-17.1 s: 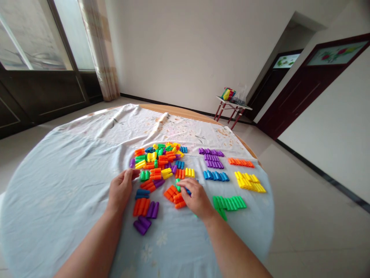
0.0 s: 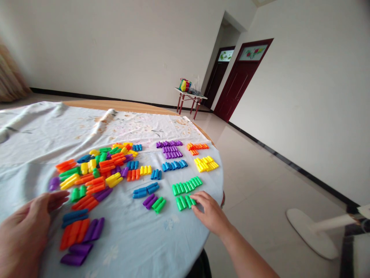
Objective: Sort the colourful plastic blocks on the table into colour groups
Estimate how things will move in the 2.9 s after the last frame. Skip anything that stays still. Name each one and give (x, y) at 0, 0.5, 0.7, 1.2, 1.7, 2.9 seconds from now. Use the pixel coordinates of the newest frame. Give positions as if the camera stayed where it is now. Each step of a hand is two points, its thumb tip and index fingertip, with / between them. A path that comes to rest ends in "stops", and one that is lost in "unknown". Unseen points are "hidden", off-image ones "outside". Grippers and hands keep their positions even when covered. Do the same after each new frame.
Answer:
yellow plastic block: (146, 170) (146, 170) (146, 170) (146, 170) (142, 166) (138, 163)
orange plastic block: (134, 175) (134, 175) (134, 175) (134, 175) (132, 176) (123, 179)
right hand: (195, 206)/(190, 197) (192, 206)/(187, 199) (188, 203)/(181, 197) (135, 209)/(146, 182) (131, 181)/(141, 167) outside/(74, 250)

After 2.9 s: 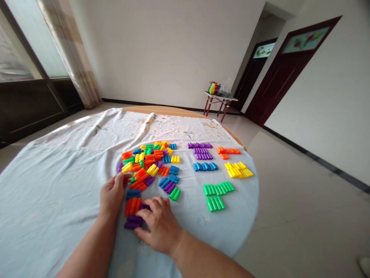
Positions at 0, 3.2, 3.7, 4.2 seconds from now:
purple plastic block: (134, 222) (210, 155) stops
purple plastic block: (145, 208) (161, 195) stops
right hand: (132, 234)/(134, 216) (211, 159)/(209, 156) (212, 154)/(209, 150) (163, 191)/(160, 184)

